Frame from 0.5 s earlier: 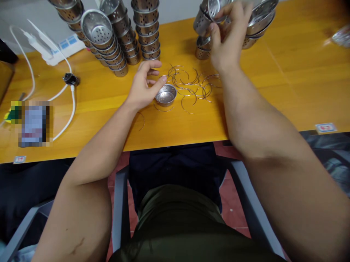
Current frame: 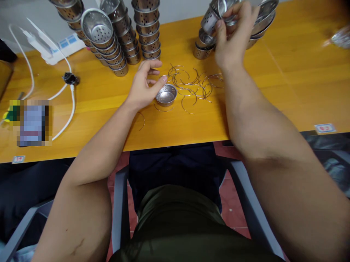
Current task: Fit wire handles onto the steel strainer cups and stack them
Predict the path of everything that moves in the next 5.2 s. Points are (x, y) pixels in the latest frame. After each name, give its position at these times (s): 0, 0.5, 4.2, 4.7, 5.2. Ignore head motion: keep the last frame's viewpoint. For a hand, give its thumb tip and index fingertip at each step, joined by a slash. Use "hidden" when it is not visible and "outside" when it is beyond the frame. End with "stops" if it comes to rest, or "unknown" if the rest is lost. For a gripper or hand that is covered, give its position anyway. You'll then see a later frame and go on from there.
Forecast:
perforated steel strainer cup: (167, 95) (167, 95) (164, 92) (156, 70) (159, 69)
perforated steel strainer cup: (227, 7) (218, 15) (212, 32) stops
left hand: (166, 80)/(161, 66) (168, 80)/(162, 68) (168, 106)/(166, 81) (163, 73)/(155, 43) (169, 83)/(160, 47)
right hand: (222, 34)/(220, 20) (215, 46)/(217, 25) (184, 57)/(188, 53) (179, 94)/(182, 88) (184, 88)/(181, 85)

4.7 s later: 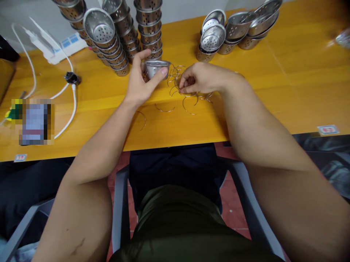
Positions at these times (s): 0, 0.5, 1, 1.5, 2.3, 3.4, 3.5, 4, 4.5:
perforated steel strainer cup: (157, 70) (160, 69) (161, 67) (170, 79) (168, 75) (157, 71) (157, 71) (162, 66) (158, 69)
curved wire handle: hidden (178, 76) (185, 55) (177, 56) (183, 47) (180, 45) (178, 47) (176, 49) (172, 59)
left hand: (164, 73)/(156, 43) (170, 83)/(161, 47) (172, 84)/(161, 52) (177, 99)/(172, 67) (174, 97)/(171, 59) (170, 90)/(159, 57) (169, 89)/(156, 57) (168, 87)/(158, 51) (169, 89)/(154, 53)
right hand: (180, 94)/(183, 88) (185, 88)/(182, 85) (191, 63)/(193, 58) (173, 71)/(185, 64) (176, 55)/(187, 57) (186, 49)/(180, 52) (185, 52)/(178, 54) (177, 53)/(177, 57) (169, 65)/(173, 65)

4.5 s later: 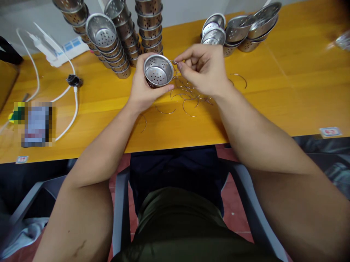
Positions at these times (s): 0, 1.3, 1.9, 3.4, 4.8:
perforated steel strainer cup: (159, 71) (165, 75) (166, 77) (163, 81) (181, 53)
curved wire handle: (173, 62) (173, 61) (174, 67) (168, 81) (184, 55)
left hand: (169, 91)/(155, 57) (173, 91)/(163, 65) (176, 92)/(165, 68) (173, 101)/(167, 70) (167, 84)/(156, 54)
right hand: (170, 68)/(174, 68) (174, 69)/(172, 68) (177, 75)/(172, 74) (171, 87)/(173, 84) (192, 69)/(185, 64)

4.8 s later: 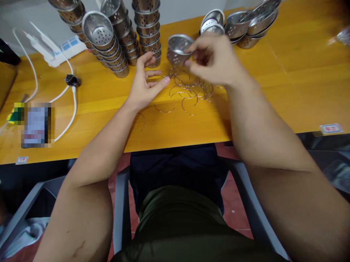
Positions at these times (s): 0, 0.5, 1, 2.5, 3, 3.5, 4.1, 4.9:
perforated steel strainer cup: (179, 50) (225, 54) (220, 54) (223, 53) stops
perforated steel strainer cup: (98, 31) (98, 31) (98, 31) (98, 31) hidden hidden (163, 70) (176, 76)
left hand: (166, 82)/(154, 52) (165, 87)/(157, 63) (160, 82)/(158, 71) (135, 89)/(140, 85) unknown
right hand: (191, 67)/(184, 62) (227, 68)/(232, 64) (199, 63)/(206, 62) (167, 98)/(170, 91) (166, 98)/(170, 88) (167, 99)/(171, 90) (161, 93)/(164, 61) (170, 93)/(166, 69)

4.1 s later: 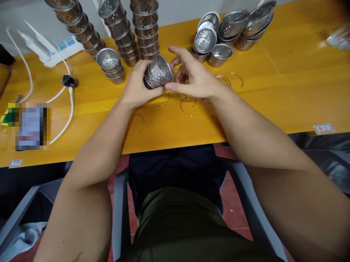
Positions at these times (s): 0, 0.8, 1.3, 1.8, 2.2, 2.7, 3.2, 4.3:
perforated steel strainer cup: (161, 71) (174, 78) (169, 113) stops
perforated steel strainer cup: (153, 76) (149, 72) (143, 64) (146, 63) (148, 64) (148, 64) (148, 62) (152, 69)
left hand: (163, 86)/(158, 67) (161, 80)/(152, 63) (155, 76)/(137, 55) (159, 76)/(139, 53) (159, 77)/(145, 54) (161, 77)/(143, 53) (159, 76)/(146, 46) (164, 85)/(152, 56)
right hand: (160, 94)/(162, 62) (169, 94)/(164, 71) (168, 120)/(159, 103) (180, 96)/(178, 95) (184, 99)/(180, 95) (183, 99)/(180, 98) unknown

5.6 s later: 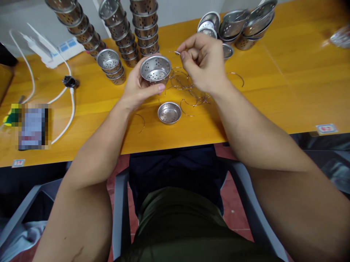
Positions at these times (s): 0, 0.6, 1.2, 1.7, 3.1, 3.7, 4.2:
perforated steel strainer cup: (156, 71) (161, 73) (162, 75) (165, 78) hidden (159, 77) (157, 73)
curved wire handle: (177, 53) (175, 55) (170, 61) (169, 66) (164, 78) (163, 78) (159, 76)
left hand: (162, 94)/(157, 58) (162, 92)/(160, 64) (167, 95)/(159, 68) (168, 99)/(163, 67) unknown
right hand: (182, 56)/(178, 56) (177, 59)/(176, 59) (162, 69)/(175, 65) (164, 75)/(172, 71) (157, 84)/(170, 75) (155, 88)/(169, 76) (170, 85)/(162, 78)

